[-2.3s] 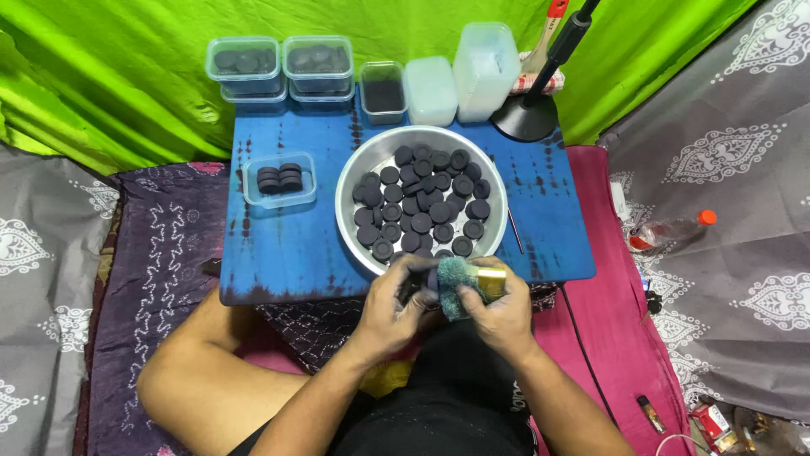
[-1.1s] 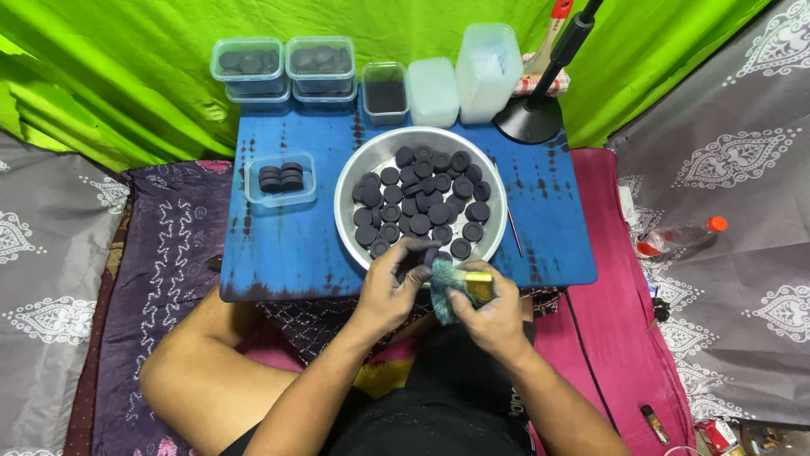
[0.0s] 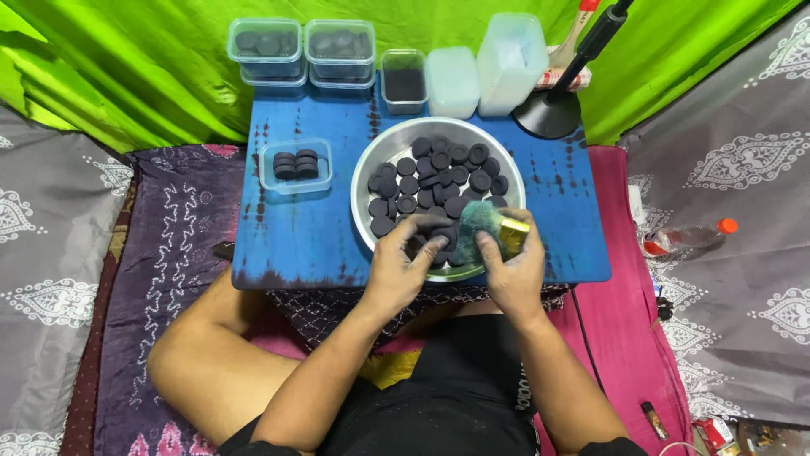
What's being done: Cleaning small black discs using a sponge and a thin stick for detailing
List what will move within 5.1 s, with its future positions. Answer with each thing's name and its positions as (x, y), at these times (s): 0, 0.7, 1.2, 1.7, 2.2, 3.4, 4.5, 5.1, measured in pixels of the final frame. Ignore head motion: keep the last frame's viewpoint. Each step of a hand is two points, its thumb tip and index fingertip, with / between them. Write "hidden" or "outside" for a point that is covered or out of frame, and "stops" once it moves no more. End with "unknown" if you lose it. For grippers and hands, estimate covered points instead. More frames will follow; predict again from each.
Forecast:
green and gold sponge: (491, 232) (494, 237) (467, 262) (493, 243) (466, 261) (472, 252) (475, 261) (482, 269)
small black disc: (442, 238) (444, 241) (433, 230) (444, 245) (433, 231) (429, 233) (430, 251) (440, 254)
left hand: (445, 236)/(446, 215) (456, 250)/(454, 227) (440, 233)/(435, 212) (458, 253)/(455, 229) (439, 236)/(434, 214) (439, 236)/(433, 208) (438, 260)/(436, 240) (446, 258)/(443, 237)
right hand: (476, 232)/(491, 213) (479, 241)/(498, 223) (452, 270)/(465, 248) (483, 245)/(506, 225) (456, 270)/(473, 248) (462, 256)/(477, 238) (467, 266)/(482, 249) (475, 275)/(493, 256)

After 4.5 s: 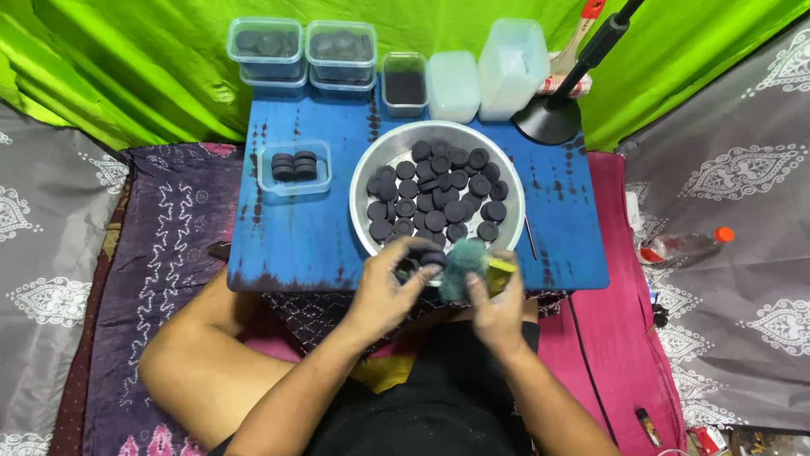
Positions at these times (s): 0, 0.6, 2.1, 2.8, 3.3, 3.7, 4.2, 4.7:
green and gold sponge: (476, 270) (483, 278) (490, 248) (489, 244) (483, 245) (475, 248) (477, 252) (463, 258)
small black disc: (432, 260) (441, 263) (445, 237) (442, 231) (436, 238) (432, 239) (435, 248) (428, 226)
left hand: (439, 269)/(438, 249) (447, 267)/(445, 246) (452, 244)/(448, 222) (451, 236)/(447, 215) (443, 246)/(440, 221) (435, 246)/(430, 223) (445, 256)/(444, 233) (436, 234)/(428, 209)
right hand: (467, 275)/(483, 258) (476, 285)/(494, 265) (481, 254)/(499, 237) (480, 248)/(498, 231) (474, 251)/(489, 233) (462, 254)/(478, 235) (467, 254)/(483, 238) (452, 261)/(465, 245)

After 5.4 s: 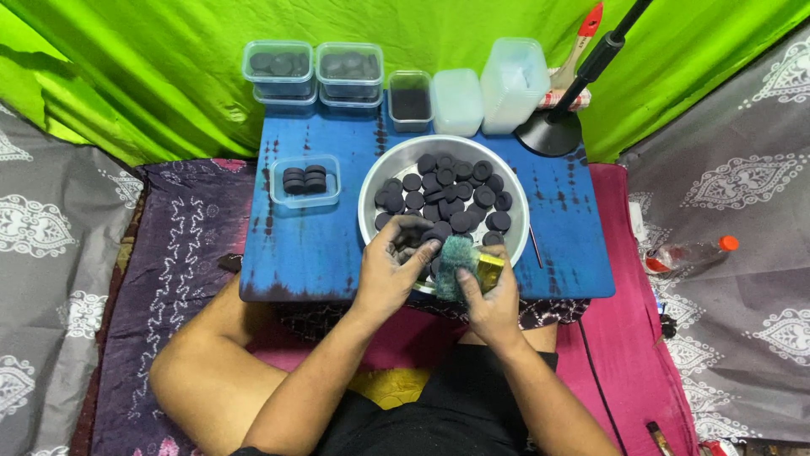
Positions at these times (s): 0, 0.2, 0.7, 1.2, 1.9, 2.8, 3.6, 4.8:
green and gold sponge: (467, 266) (501, 252) (479, 272) (499, 263) (502, 264) (495, 277) (503, 258) (490, 272)
small black disc: (433, 238) (451, 259) (446, 246) (454, 260) (451, 263) (453, 262) (465, 255) (448, 270)
left hand: (439, 243)/(432, 224) (454, 266)/(446, 245) (456, 251)/(449, 227) (458, 269)/(451, 242) (459, 269)/(454, 247) (459, 269)/(455, 248) (467, 270)/(469, 243) (457, 283)/(458, 257)
right hand: (460, 271)/(472, 258) (492, 254)/(512, 240) (470, 277)/(486, 263) (490, 267)/(510, 250) (492, 268)/(510, 253) (492, 280)/(508, 266) (490, 261)/(509, 250) (481, 275)/(499, 259)

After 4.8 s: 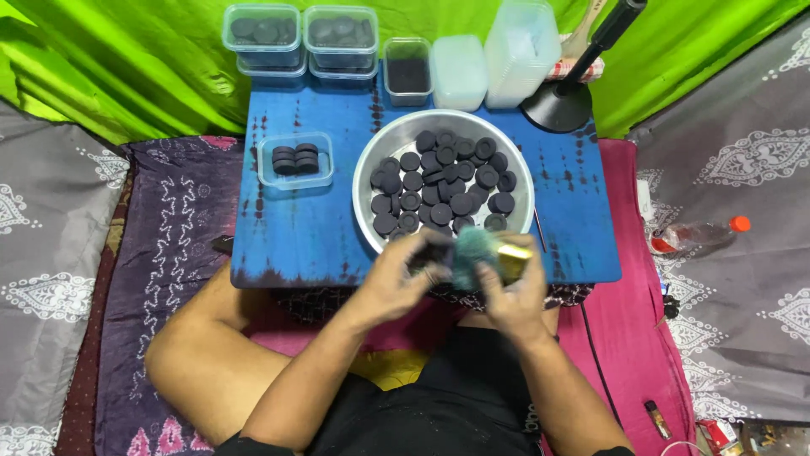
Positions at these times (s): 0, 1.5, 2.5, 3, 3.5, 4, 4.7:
green and gold sponge: (489, 257) (467, 270) (479, 267) (472, 269) (486, 253) (457, 266) (479, 248)
small black disc: (444, 256) (443, 242) (444, 247) (441, 244) (445, 258) (431, 237) (434, 251)
left hand: (453, 270)/(455, 242) (448, 248)/(451, 227) (454, 257)/(454, 231) (445, 249)/(448, 226) (451, 270)/(452, 246) (430, 240)/(441, 223) (437, 270)/(440, 229)
right hand: (479, 261)/(498, 244) (456, 274)/(481, 265) (467, 273)/(490, 258) (459, 277)/(483, 263) (475, 260)/(500, 248) (443, 276)/(464, 255) (468, 257)/(493, 240)

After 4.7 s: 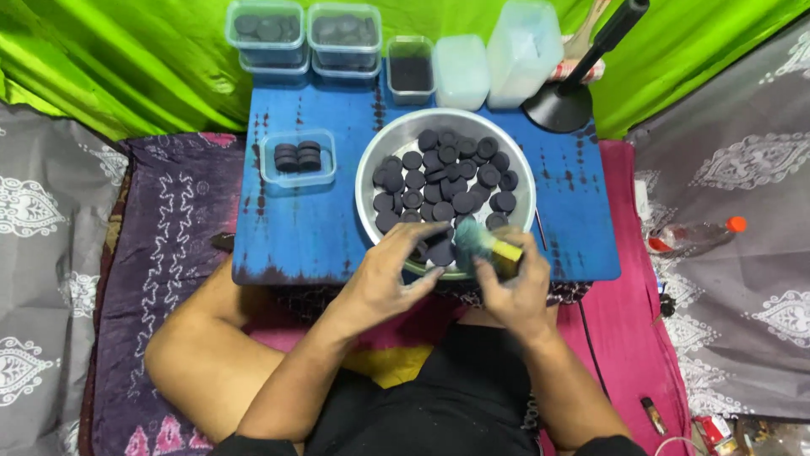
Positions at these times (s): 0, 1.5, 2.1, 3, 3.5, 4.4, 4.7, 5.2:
green and gold sponge: (485, 247) (506, 236) (572, 189) stops
small black disc: (440, 251) (461, 269) (361, 221) (318, 171) (293, 161) (283, 171) (281, 171) (288, 179)
clear plastic tub with discs: (297, 158) (297, 158) (297, 158) (297, 158) (291, 168) (289, 174) (289, 173) (294, 166)
left hand: (443, 270)/(446, 228) (464, 278)/(466, 255) (364, 236)/(357, 201) (293, 207)/(261, 123) (299, 199)/(266, 128) (292, 198)/(268, 137) (294, 199)/(267, 133) (284, 204)/(261, 131)
right hand: (473, 256)/(497, 240) (495, 238)/(518, 232) (587, 207)/(584, 191) (326, 177)/(322, 156) (304, 177)/(297, 161) (298, 181)/(288, 162) (297, 180)/(286, 161) (318, 158)/(318, 148)

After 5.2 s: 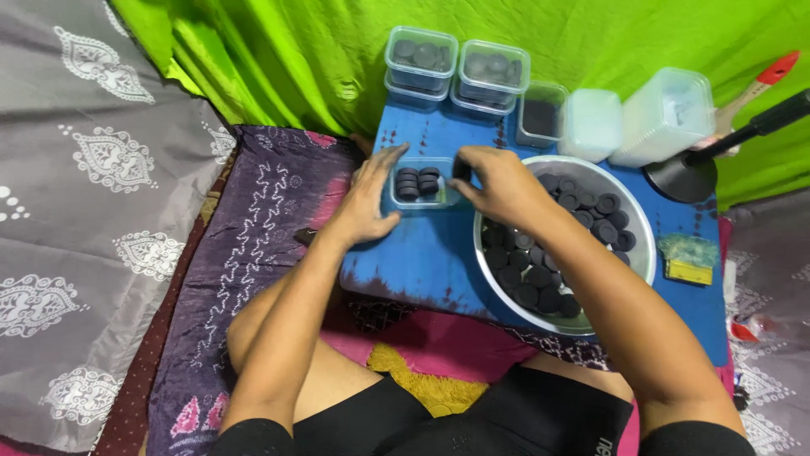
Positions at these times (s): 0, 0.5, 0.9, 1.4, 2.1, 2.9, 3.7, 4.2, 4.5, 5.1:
small black disc: hidden hidden hidden hidden hidden hidden (602, 179) (601, 184) (586, 210) hidden
left hand: (403, 218)/(406, 147) (479, 260)/(482, 246) (497, 250)/(521, 241) (492, 251)/(513, 240) (494, 249)/(515, 242) (531, 228)/(545, 215) (571, 185)/(583, 178) (584, 196)/(594, 175) (540, 199)/(560, 188) (543, 219)/(555, 190)
right hand: (455, 184)/(459, 174) (561, 261)/(567, 225) (538, 264)/(537, 233) (566, 259)/(566, 218) (538, 258)/(543, 218) (560, 236)/(556, 210) (584, 195)/(603, 179) (589, 201)/(612, 164) (598, 204)/(595, 188) (579, 238)/(569, 214)

